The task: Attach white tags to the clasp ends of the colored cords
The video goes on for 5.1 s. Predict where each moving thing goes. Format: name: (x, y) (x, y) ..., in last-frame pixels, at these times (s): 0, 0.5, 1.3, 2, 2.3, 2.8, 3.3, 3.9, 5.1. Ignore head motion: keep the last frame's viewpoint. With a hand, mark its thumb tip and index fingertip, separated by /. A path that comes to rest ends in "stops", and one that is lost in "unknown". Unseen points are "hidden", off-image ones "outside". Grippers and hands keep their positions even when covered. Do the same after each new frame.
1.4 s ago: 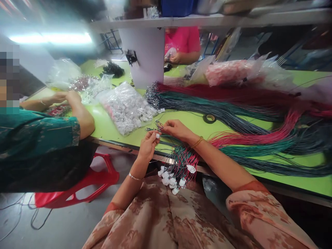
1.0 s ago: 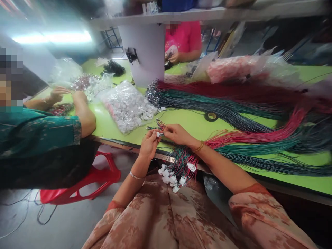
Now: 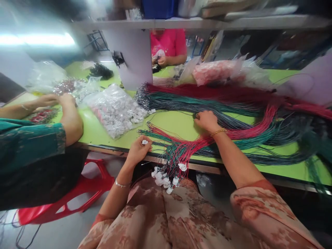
black tape roll: (197, 116) (154, 145) (160, 144) (153, 130) (159, 136) (164, 149) (164, 152) (189, 128) (193, 119)
small white plastic tag: (145, 142) (143, 141) (148, 142) (145, 144) (146, 145) (149, 146) (151, 147) (151, 145) hidden
left hand: (154, 143)/(150, 143) (152, 138)/(149, 139) (158, 138)/(154, 142) (153, 141)/(151, 144) (155, 143)/(153, 147) (160, 143)/(155, 149) (158, 143)/(154, 150) (157, 140)/(156, 144) (158, 146)/(158, 144)
right hand: (196, 119)/(199, 118) (155, 148)/(162, 151) (159, 149)/(161, 150) (153, 132)/(156, 125) (159, 141)/(163, 131) (163, 145)/(163, 148) (160, 148)/(160, 148) (178, 126)/(176, 118) (153, 127)/(156, 130)

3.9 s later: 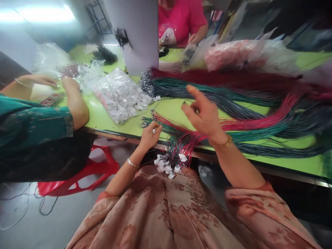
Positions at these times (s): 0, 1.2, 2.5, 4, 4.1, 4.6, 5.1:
small white plastic tag: hidden hidden (153, 99) (150, 122) (151, 122) (146, 126) (148, 127)
left hand: (161, 126)/(159, 129) (162, 131)/(162, 129) (155, 100)/(154, 98) (150, 118)/(150, 119) (150, 118)/(150, 120) (146, 121)/(145, 122) (147, 122)/(147, 123)
right hand: (184, 109)/(182, 102) (157, 111)/(160, 115) (163, 107)/(163, 110) (154, 124)/(155, 126) (154, 124)/(156, 127) (154, 120)/(157, 125) (151, 127)/(154, 130)

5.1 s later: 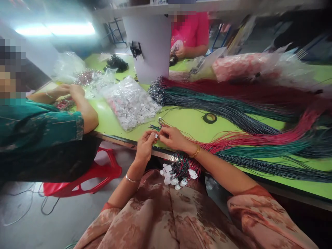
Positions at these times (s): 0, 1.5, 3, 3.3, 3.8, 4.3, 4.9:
small white plastic tag: (156, 136) (156, 136) (163, 136) (161, 133) (161, 133) (161, 131) (164, 131)
left hand: (156, 132)/(155, 133) (157, 133)/(155, 133) (163, 131)/(160, 132) (161, 130)/(159, 131) (161, 130)/(159, 131) (162, 128)/(160, 129) (164, 129)/(162, 130)
right hand: (160, 137)/(162, 140) (164, 123)/(166, 125) (166, 137)/(167, 139) (170, 118)/(171, 121) (175, 115)/(175, 116) (169, 132)/(170, 133) (166, 133)/(169, 135)

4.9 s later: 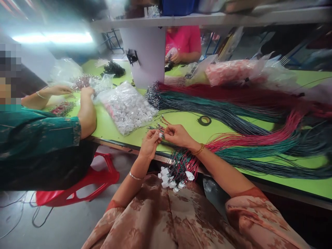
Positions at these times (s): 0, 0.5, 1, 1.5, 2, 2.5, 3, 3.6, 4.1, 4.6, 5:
black tape roll: (204, 120) (204, 120) (204, 120) (203, 119) (169, 138) (169, 138) (169, 132) (168, 122) (167, 128) (167, 140) (164, 141)
small white plastic tag: (160, 135) (160, 138) (156, 141) (157, 143) (159, 146) (156, 141) (158, 142) (160, 144) (158, 145) hidden hidden
left hand: (161, 132)/(159, 133) (160, 133)/(157, 136) (165, 140)/(160, 141) (164, 139)/(164, 142) (164, 137)/(162, 140) (165, 138)/(162, 143) (170, 144)/(168, 148) (168, 142)/(166, 142) (163, 137)/(160, 141) (162, 134)/(158, 138) (161, 138)/(161, 141)
right hand: (163, 136)/(166, 138) (162, 137)/(165, 140) (167, 137)/(168, 140) (202, 121)/(205, 120) (169, 142)/(174, 145) (166, 143)/(172, 146) (160, 136)/(161, 134) (163, 127)/(169, 122) (164, 136)/(171, 127) (167, 147)/(169, 141) (161, 131)/(164, 133)

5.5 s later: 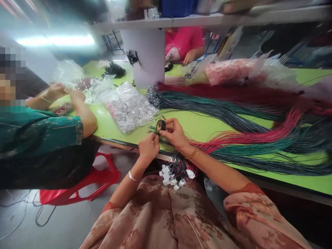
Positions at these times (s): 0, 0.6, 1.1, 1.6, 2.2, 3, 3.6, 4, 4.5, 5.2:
black tape roll: (161, 126) (166, 146) (169, 148) (171, 145) (179, 133) (187, 120) (201, 118) stops
small white plastic tag: hidden hidden hidden hidden hidden hidden hidden hidden (140, 121) (150, 135)
left hand: (157, 137)/(157, 141) (159, 139)/(157, 144) (163, 138)/(161, 144) (166, 138)/(163, 146) (167, 141)/(163, 147) (173, 159)/(176, 154) (151, 138)/(153, 136) (147, 120)/(147, 120) (144, 121)/(141, 120) (150, 135)/(149, 133)
right hand: (158, 133)/(166, 124) (164, 139)/(167, 148) (164, 143)/(167, 145) (169, 142)/(170, 146) (169, 147)/(173, 152) (181, 122)/(181, 122) (157, 142)/(157, 143) (159, 132)/(159, 131) (158, 129)/(160, 130) (157, 138)/(159, 138)

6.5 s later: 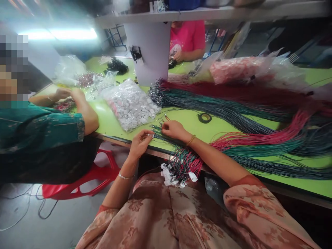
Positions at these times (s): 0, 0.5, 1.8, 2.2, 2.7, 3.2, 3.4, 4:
small white plastic tag: (151, 136) (153, 135) (159, 139) (157, 137) (156, 136) (160, 134) (160, 135) (163, 136)
left hand: (153, 135)/(153, 134) (154, 134)/(152, 132) (159, 135)/(155, 134) (158, 136)/(154, 135) (156, 132)/(154, 132) (160, 132)/(158, 131) (160, 132)/(158, 131) (163, 133)/(160, 133)
right hand: (164, 130)/(164, 130) (167, 127)/(166, 128) (162, 138)/(163, 140) (167, 127)/(167, 130) (171, 117)/(172, 119) (169, 131)/(170, 133) (168, 135)/(169, 137) (165, 136)/(167, 138)

